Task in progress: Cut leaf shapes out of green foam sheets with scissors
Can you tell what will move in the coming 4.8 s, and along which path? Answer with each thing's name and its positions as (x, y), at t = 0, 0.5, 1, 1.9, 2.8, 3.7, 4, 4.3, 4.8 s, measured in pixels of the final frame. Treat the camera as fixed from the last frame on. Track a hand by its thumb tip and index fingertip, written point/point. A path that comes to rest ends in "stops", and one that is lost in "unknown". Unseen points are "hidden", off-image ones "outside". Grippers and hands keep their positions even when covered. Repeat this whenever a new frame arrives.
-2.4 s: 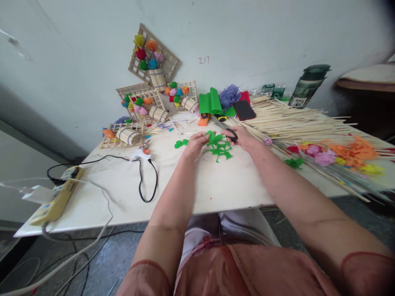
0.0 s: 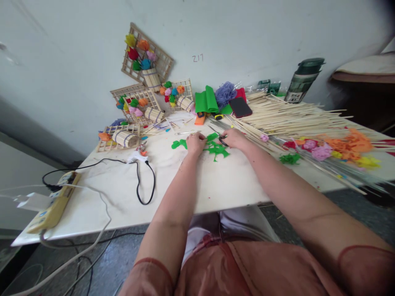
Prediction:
black-handled scissors: (220, 136) hidden hidden (221, 128) (221, 127) (215, 138) stops
small green foam piece: (211, 137) (212, 137) (212, 137) (211, 136) (209, 132) (201, 129) stops
left hand: (207, 141)/(205, 140) (206, 141)/(206, 136) (207, 140)/(206, 138) (209, 137)/(206, 137) (210, 132)/(208, 138) (205, 130)/(201, 133) stops

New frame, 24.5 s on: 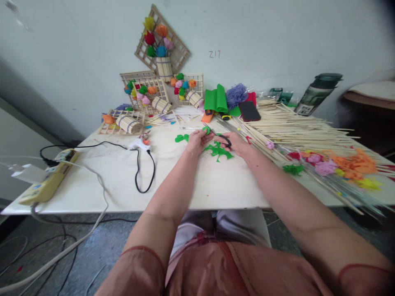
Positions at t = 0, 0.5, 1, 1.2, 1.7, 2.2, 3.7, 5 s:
black-handled scissors: (220, 137) (220, 137) (220, 137) (220, 137) (221, 137) (220, 137) (220, 137) (230, 140)
left hand: (208, 130)/(206, 131) (206, 129)/(205, 130) (209, 129)/(207, 132) (209, 129)/(208, 132) (209, 129)/(208, 131) (208, 129)/(207, 130) (205, 128)/(204, 129) (213, 136)/(211, 138)
right hand: (212, 138)/(218, 142) (211, 138)/(217, 142) (212, 139)/(219, 142) (212, 140)/(219, 142) (211, 138)/(219, 142) (212, 138)/(218, 142) (212, 140)/(219, 143) (224, 142)/(232, 145)

